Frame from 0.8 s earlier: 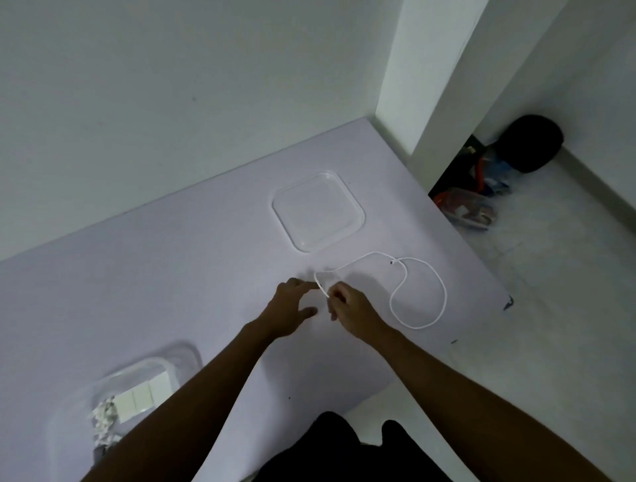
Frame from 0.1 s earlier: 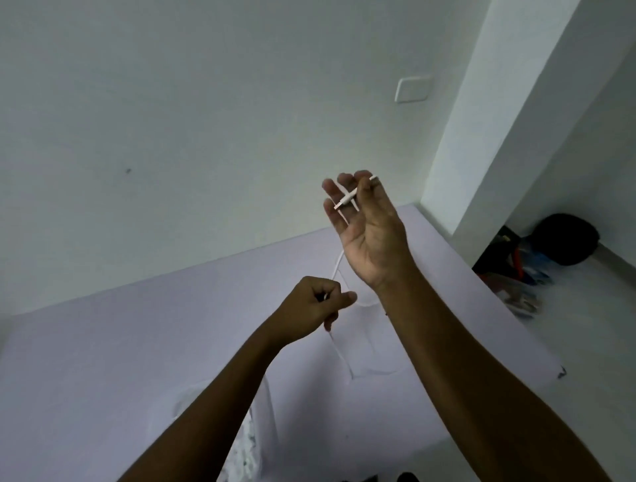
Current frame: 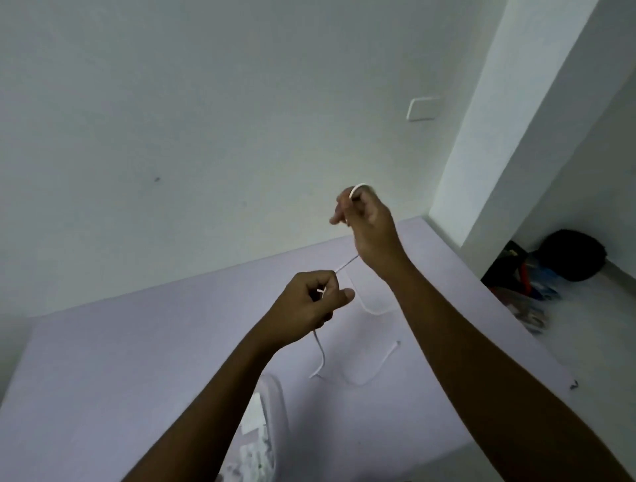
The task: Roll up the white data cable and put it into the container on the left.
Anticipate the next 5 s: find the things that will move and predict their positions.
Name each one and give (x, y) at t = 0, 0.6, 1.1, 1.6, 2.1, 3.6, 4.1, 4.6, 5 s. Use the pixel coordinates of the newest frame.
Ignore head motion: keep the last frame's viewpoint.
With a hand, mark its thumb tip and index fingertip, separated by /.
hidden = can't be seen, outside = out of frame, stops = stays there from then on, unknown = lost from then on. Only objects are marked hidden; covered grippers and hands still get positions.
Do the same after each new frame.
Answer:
white data cable: (340, 268) (194, 292) (100, 325) (85, 360) (112, 346) (120, 328) (153, 316) (164, 312) (179, 337)
left hand: (350, 293)/(323, 304) (227, 288)/(221, 326) (154, 297)/(146, 333) (134, 299)/(114, 338) (129, 314)/(136, 333) (165, 318)/(179, 311) (177, 301)/(193, 306) (174, 300)/(197, 302) (182, 328)/(203, 331)
right hand: (347, 199)/(343, 210) (262, 202)/(247, 223) (187, 252)/(189, 294) (153, 291)/(161, 350) (159, 293)/(186, 334) (167, 300)/(214, 315) (186, 289)/(188, 318) (207, 295)/(204, 282) (209, 318)/(203, 314)

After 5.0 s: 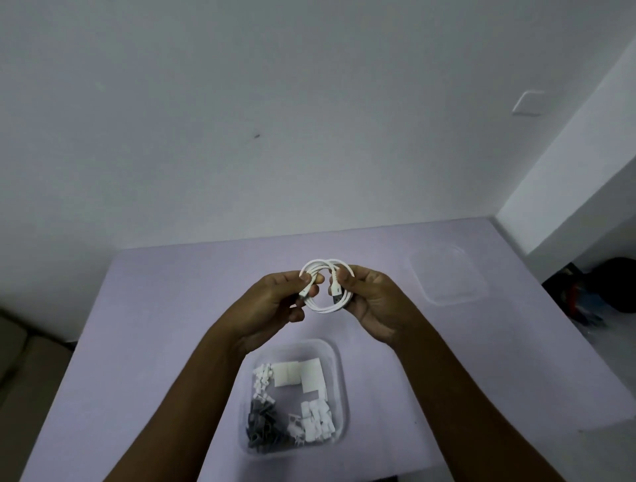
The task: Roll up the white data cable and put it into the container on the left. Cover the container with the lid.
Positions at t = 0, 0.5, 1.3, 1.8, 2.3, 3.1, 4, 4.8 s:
white data cable: (326, 285) (302, 328) (292, 399) stops
clear plastic lid: (449, 275) (449, 275) (449, 275) (449, 275) (444, 273) (421, 282) (292, 376) (290, 391)
left hand: (310, 279)/(326, 285) (288, 316)/(297, 330) (283, 391)/(273, 385) (347, 312)/(343, 316) (416, 283)/(405, 282) (379, 284)/(376, 270) (250, 370)/(244, 365) (252, 372)/(238, 361)
right hand: (339, 274)/(325, 269) (305, 331)/(297, 324) (309, 401)/(310, 403) (381, 324)/(377, 325) (470, 282)/(471, 277) (455, 292)/(455, 282) (329, 337)/(332, 332) (320, 377)/(333, 365)

